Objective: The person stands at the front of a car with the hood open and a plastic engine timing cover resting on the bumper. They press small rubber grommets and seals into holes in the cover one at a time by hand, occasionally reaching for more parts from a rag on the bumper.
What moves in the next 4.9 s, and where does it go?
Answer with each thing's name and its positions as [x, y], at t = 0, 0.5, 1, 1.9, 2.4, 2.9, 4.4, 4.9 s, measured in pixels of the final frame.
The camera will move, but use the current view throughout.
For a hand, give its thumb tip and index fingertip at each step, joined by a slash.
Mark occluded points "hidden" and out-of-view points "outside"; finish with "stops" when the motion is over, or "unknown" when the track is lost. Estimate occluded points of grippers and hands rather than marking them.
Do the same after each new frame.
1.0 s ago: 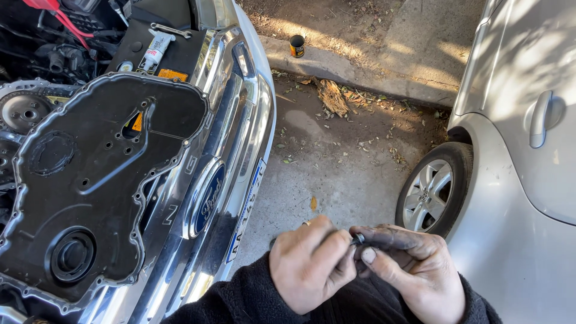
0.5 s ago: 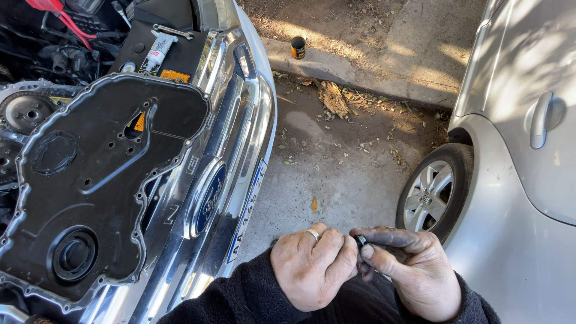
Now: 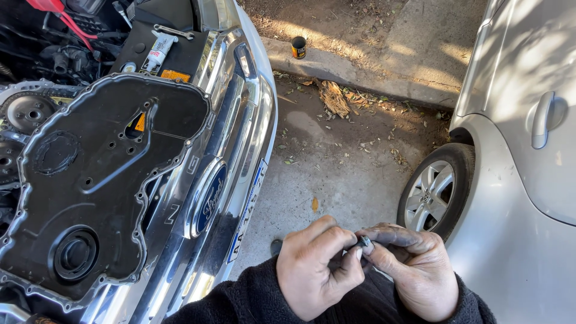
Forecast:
small metal bolt with black rubber seal: [363, 241] [360, 238] [364, 241] [369, 251] [366, 249] [367, 243] [365, 245] [357, 249]
left hand: [357, 256]/[355, 246] [350, 240]/[355, 257] [355, 249]/[351, 250] [360, 254]/[355, 272] [354, 253]/[348, 269] [357, 249]/[358, 235] [357, 251]/[358, 240] [347, 262]/[348, 253]
right hand: [370, 253]/[361, 238] [376, 241]/[372, 227] [372, 257]/[364, 243] [374, 258]/[367, 249] [372, 258]/[369, 247] [378, 249]/[370, 243] [376, 251]/[368, 246] [362, 262]/[365, 246]

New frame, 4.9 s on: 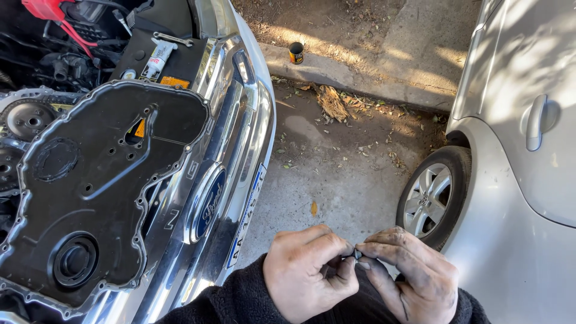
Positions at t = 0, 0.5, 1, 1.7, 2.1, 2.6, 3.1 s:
small metal bolt with black rubber seal: [356, 255] [354, 257] [351, 260] [343, 268] [338, 274] [334, 281] [301, 286]
left hand: [346, 267]/[347, 259] [337, 268]/[331, 274] [338, 272]/[338, 265] [330, 285]/[326, 279] [329, 285]/[325, 269] [319, 282]/[321, 295] [285, 303]/[286, 306]
right hand: [361, 268]/[364, 252] [344, 279]/[346, 264] [357, 267]/[358, 253] [339, 301]/[344, 286] [347, 281]/[349, 273] [344, 283]/[344, 280] [320, 282]/[310, 275]

